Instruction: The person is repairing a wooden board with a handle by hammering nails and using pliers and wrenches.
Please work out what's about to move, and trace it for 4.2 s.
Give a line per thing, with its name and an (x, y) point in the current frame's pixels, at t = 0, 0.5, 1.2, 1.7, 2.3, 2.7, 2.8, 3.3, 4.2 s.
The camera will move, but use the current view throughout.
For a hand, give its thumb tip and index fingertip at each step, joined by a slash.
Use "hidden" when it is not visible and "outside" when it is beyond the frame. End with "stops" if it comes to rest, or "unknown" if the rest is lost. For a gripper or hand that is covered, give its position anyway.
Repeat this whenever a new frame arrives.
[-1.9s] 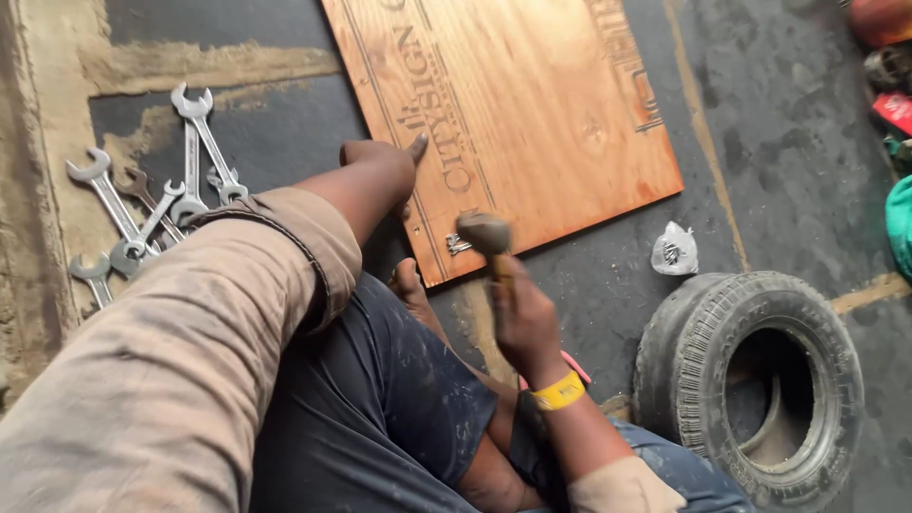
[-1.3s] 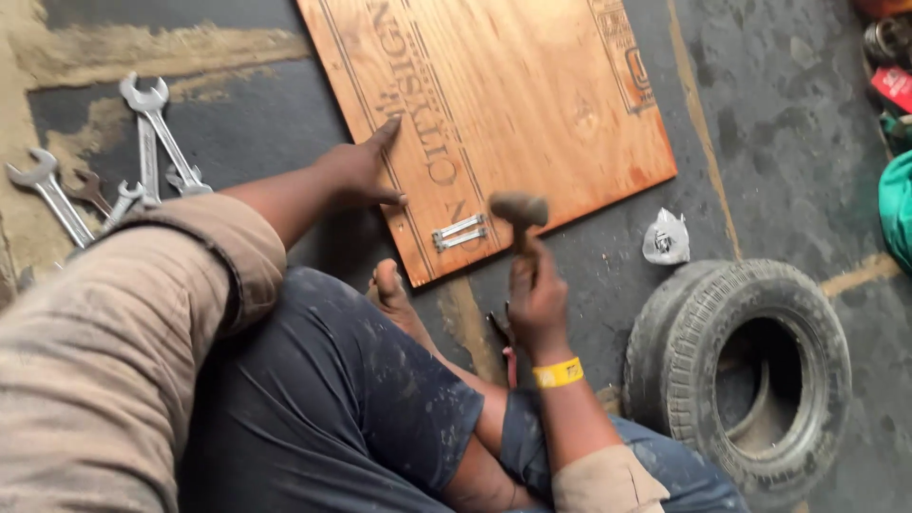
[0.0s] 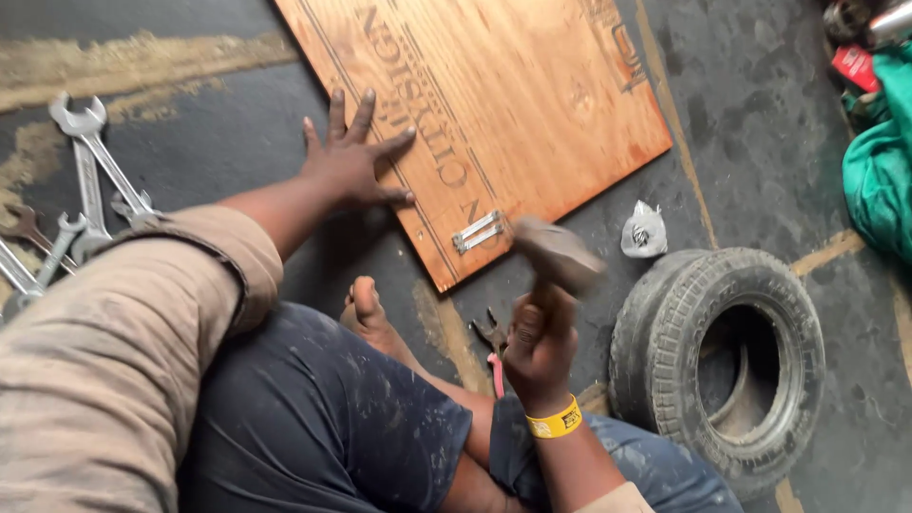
hammer with wooden handle: (550, 282) (545, 260) (491, 282) (495, 281) (571, 258) (577, 257) (576, 256) (563, 257) (569, 258)
left hand: (413, 209)/(411, 137) (414, 212)/(411, 137) (425, 225)/(443, 175) (425, 229)/(443, 178) (444, 257)/(490, 211) (454, 248)/(486, 200) (457, 244)/(488, 199) (474, 234)/(485, 196) (422, 160)/(347, 156)
right hand: (514, 306)/(525, 282) (535, 282)/(546, 264) (492, 313)/(505, 284) (488, 302)/(505, 277) (567, 269)/(572, 267) (571, 264)/(576, 263) (572, 263)/(577, 261) (559, 262)/(567, 262) (564, 259)/(566, 267)

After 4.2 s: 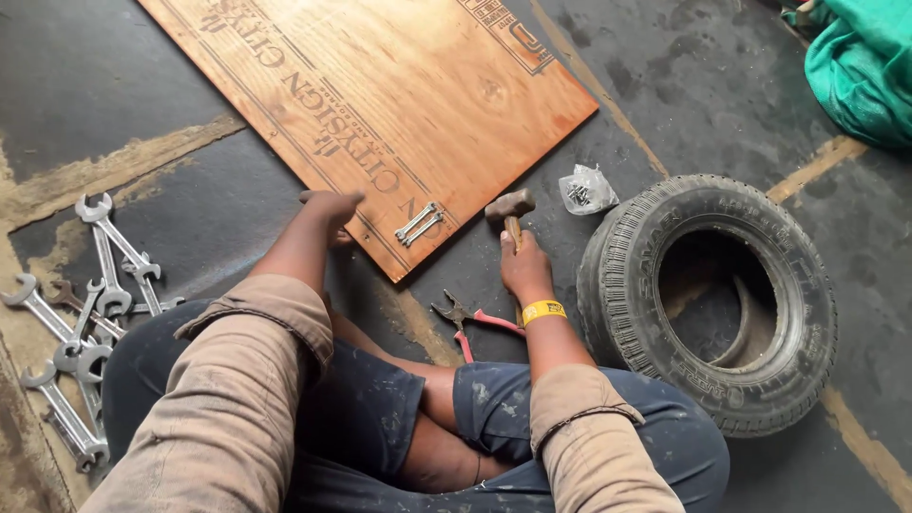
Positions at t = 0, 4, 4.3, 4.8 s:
printed plywood board: (373, 88) (373, 88) (373, 88) (372, 70)

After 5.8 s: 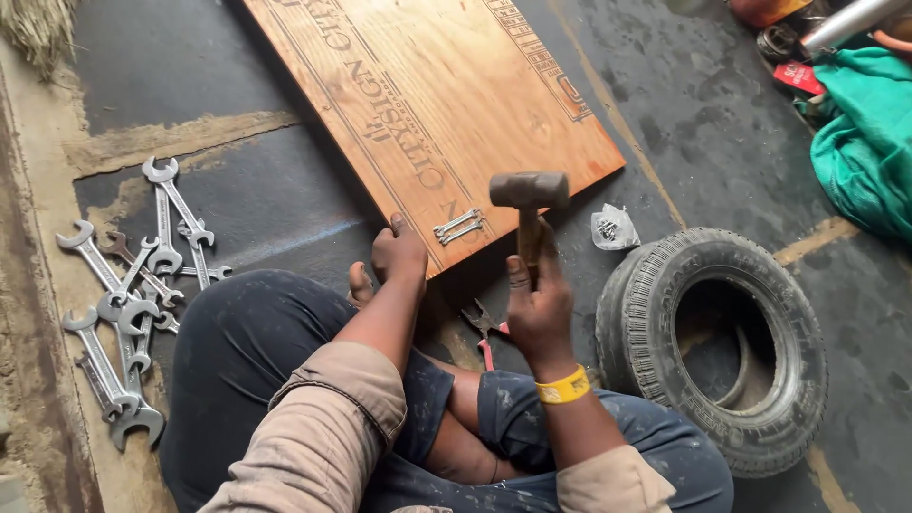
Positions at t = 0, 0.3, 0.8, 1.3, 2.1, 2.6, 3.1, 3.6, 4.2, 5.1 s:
hammer with wooden handle: (529, 231) (506, 248) (471, 259) (506, 250) (525, 264) (533, 269) stops
printed plywood board: (422, 97) (428, 92) (418, 103) (426, 111) (427, 114) (430, 122) (413, 77) stops
left hand: (393, 214)/(409, 243) (393, 218)/(407, 244) (406, 216)/(404, 234) (414, 226)/(401, 243) (413, 237)/(399, 243) (410, 244)/(387, 259) (458, 351)/(448, 327) (508, 495)/(500, 453) (503, 492)/(494, 448) (454, 402)/(459, 358)
right hand: (502, 265)/(524, 227) (498, 277)/(514, 238) (472, 282)/(485, 243) (499, 267)/(516, 241) (516, 269)/(517, 256) (528, 275)/(534, 263) (511, 278)/(514, 253) (474, 288)/(453, 244) (471, 286)/(451, 238) (492, 273)/(514, 230)

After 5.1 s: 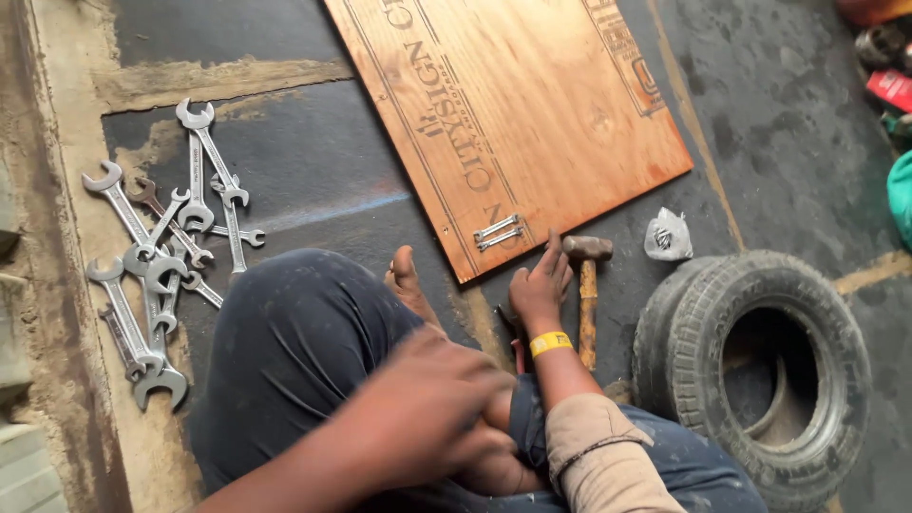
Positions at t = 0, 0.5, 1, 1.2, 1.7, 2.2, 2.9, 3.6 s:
silver open-ended wrench: (125, 316) (125, 316) (125, 316) (125, 316) (98, 337) (118, 296) (126, 291) (136, 296)
left hand: (488, 449)/(497, 394) (205, 294)/(153, 268) (245, 305)/(207, 258) (157, 329)/(160, 285) (198, 363)/(128, 344) (207, 347)/(128, 312) (210, 336)/(122, 313) (236, 336)/(99, 318)
right hand: (526, 271)/(558, 229) (516, 266)/(542, 224) (518, 273)/(539, 229) (518, 274)/(540, 231) (515, 271)/(537, 229) stops

